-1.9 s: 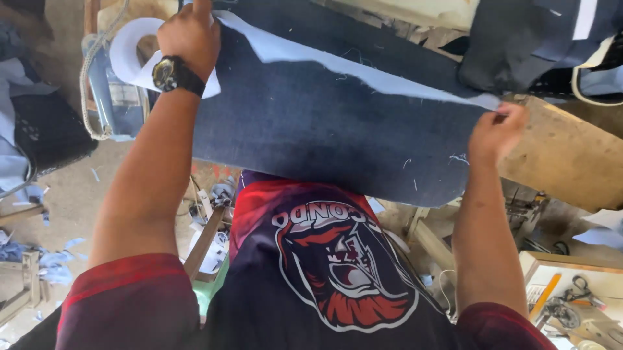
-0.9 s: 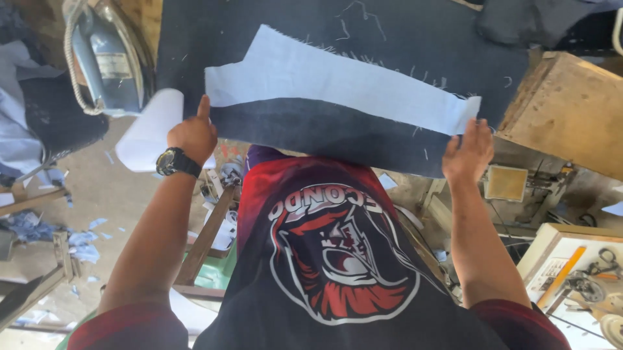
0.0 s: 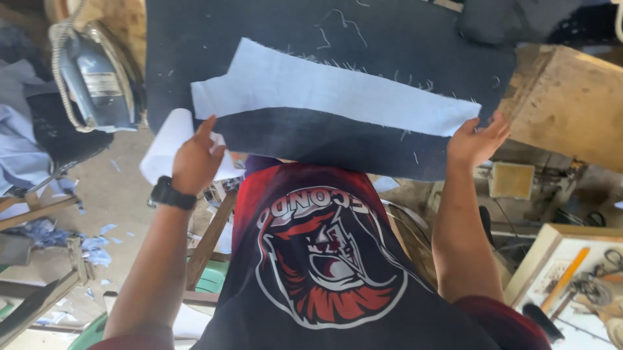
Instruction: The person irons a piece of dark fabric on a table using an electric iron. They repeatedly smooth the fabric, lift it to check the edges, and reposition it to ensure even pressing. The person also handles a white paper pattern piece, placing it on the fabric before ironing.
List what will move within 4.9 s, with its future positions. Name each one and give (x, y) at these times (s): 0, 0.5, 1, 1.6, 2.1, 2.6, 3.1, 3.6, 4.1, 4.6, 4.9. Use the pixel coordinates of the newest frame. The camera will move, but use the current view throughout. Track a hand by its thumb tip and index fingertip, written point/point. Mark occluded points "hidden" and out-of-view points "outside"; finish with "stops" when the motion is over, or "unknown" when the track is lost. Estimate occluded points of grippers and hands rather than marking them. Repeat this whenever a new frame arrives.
light blue fabric piece: (333, 90) (432, 109) stops
white pattern piece: (167, 148) (246, 178) (273, 199) (302, 82) (290, 81) (283, 78) (274, 70) (264, 66) (251, 65) (252, 69) (253, 77)
left hand: (220, 149)/(214, 117) (225, 162)/(195, 113) (256, 198)/(271, 167) (236, 71)/(231, 74) (239, 63)/(235, 67) (232, 68)/(229, 71) (233, 67)/(226, 70) (200, 92)/(194, 86) (201, 90)/(190, 93) (204, 98)/(191, 87) (228, 136)/(223, 97)
right hand: (472, 121)/(486, 114) (339, 153)/(338, 146) (331, 209)/(307, 161) (404, 93)/(404, 94) (377, 97)/(386, 93) (378, 99)/(395, 87) (338, 84)/(345, 72) (241, 84)/(241, 56) (226, 95)/(237, 55) stops

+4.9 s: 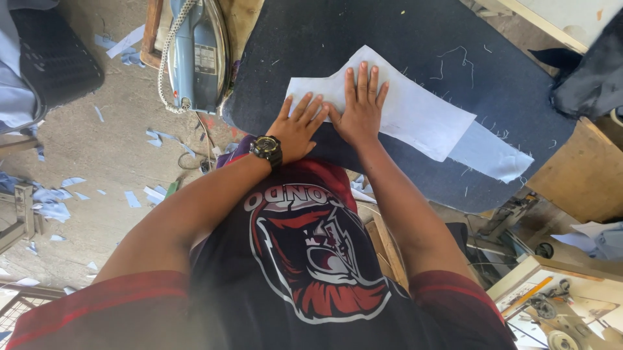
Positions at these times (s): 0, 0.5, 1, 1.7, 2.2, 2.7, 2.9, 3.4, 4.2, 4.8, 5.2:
blue electric iron: (199, 54) (199, 54) (199, 54) (204, 54) (241, 96) (401, 114) (381, 105) (368, 108) (343, 108) (333, 102) (327, 101)
left hand: (315, 143)/(328, 108) (314, 156)/(324, 110) (336, 141)/(322, 107) (201, 41)/(178, 46) (255, 100)/(231, 108) (414, 120)/(397, 109) (398, 111)/(379, 103) (337, 98)/(324, 91) (299, 115)/(288, 93) (290, 91)/(287, 91) (274, 108)/(271, 104)
right hand: (326, 103)/(350, 68) (376, 114)/(401, 85) (421, 126)/(448, 98) (428, 130)/(452, 102) (426, 128)/(448, 100) (426, 129)/(447, 102) (427, 128)/(449, 101) (425, 128)/(450, 102) (348, 107)/(375, 66) (329, 96)/(358, 67) (312, 84)/(339, 63)

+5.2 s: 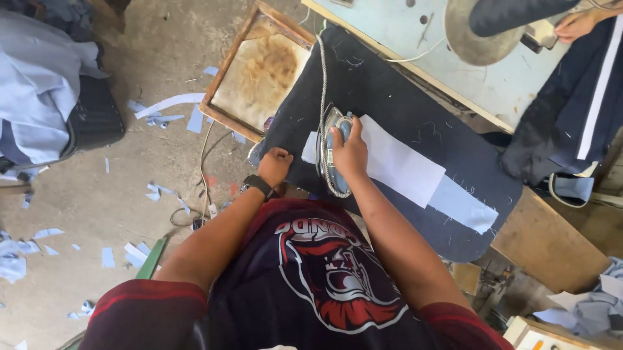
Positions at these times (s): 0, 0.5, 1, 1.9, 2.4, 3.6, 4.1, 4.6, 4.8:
blue electric iron: (337, 151) (342, 158) (384, 168) (443, 207) (445, 194) (383, 142) (351, 164) (346, 169) (346, 173)
left hand: (291, 156)/(287, 154) (295, 157)/(291, 155) (333, 172)/(332, 154) (390, 164)/(377, 140) (359, 153)/(340, 132) (316, 167)/(296, 147) (306, 172)/(295, 149) (296, 181)/(292, 155) (306, 175)/(301, 160)
right hand: (333, 130)/(352, 118) (338, 137)/(358, 128) (394, 147)/(412, 145) (460, 193)/(474, 189) (453, 182)/(467, 173) (373, 135)/(389, 120) (335, 158)/(350, 142) (333, 164)/(349, 150) (337, 165)/(351, 155)

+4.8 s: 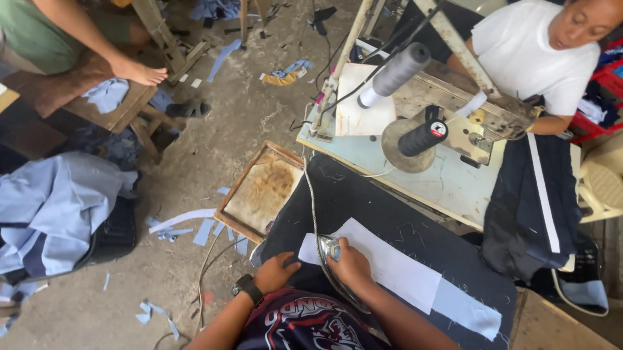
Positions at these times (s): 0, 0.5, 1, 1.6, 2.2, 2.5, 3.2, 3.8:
blue electric iron: (339, 267) (314, 237) (348, 254) (345, 249) (354, 258) (358, 250) (418, 283) (445, 289)
left hand: (300, 264)/(295, 252) outside (414, 274)/(470, 346) (482, 269)/outside (356, 254)/(358, 240) (333, 284)/(331, 262) (371, 272)/(357, 251) (362, 264)/(338, 247)
right hand: (328, 255)/(340, 246) (317, 250)/(328, 241) (338, 239)/(355, 231) (341, 246)/(357, 240) (348, 252)/(362, 246) (348, 238)/(364, 230) (406, 272)/(419, 262) (432, 275)/(446, 264)

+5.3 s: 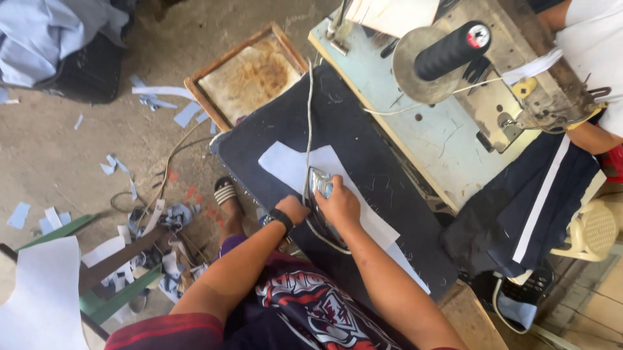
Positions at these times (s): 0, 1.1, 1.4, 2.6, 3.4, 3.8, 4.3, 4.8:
blue electric iron: (325, 204) (317, 195) (298, 179) (294, 171) (352, 205) (380, 246) (377, 255) (359, 221)
left hand: (308, 209)/(301, 214) (296, 164)/(296, 163) (267, 178)/(268, 167) (263, 170)/(263, 159) (303, 183)/(295, 160) (315, 174)/(295, 151) (349, 213)/(351, 189) (312, 174)/(300, 152)
right hand: (315, 192)/(333, 181) (307, 194)/(326, 178) (288, 176)/(306, 160) (284, 163)/(306, 154) (345, 191)/(365, 188) (379, 229)/(397, 231) (374, 243)/(393, 240) (352, 211)/(371, 203)

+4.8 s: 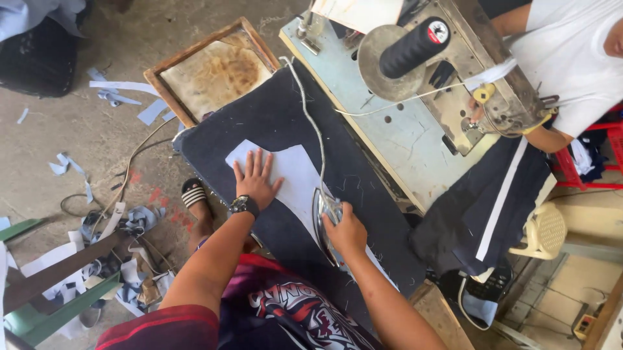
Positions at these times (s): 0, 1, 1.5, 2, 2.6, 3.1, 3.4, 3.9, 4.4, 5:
light blue fabric piece: (381, 269) (381, 269) (381, 269) (381, 269) (381, 269) (381, 269) (381, 269) (327, 248) (370, 265) hidden
white pattern piece: (297, 180) (297, 180) (297, 180) (297, 180) (297, 180) (297, 180) (297, 180) (257, 159) (269, 157) (270, 158)
blue electric iron: (331, 226) (311, 202) (309, 200) (307, 182) (313, 199) (296, 185) (290, 180) (292, 167) (286, 193) (309, 158)
left hand: (282, 178)/(271, 155) (242, 163)/(221, 142) (242, 160)/(219, 140) (242, 160)/(220, 139) (251, 165)/(241, 152) (255, 160)/(251, 156) (251, 162)/(249, 164) (242, 156)/(244, 159) (245, 159)/(248, 161) (239, 157)/(242, 159)
right hand: (324, 216)/(343, 207) (303, 192)/(323, 179) (304, 190)/(321, 166) (302, 169)/(313, 152) (307, 186)/(319, 170) (289, 171)/(301, 160) (283, 169)/(296, 158) (289, 150)/(303, 144) (284, 180)/(300, 173) (309, 144)/(323, 137)

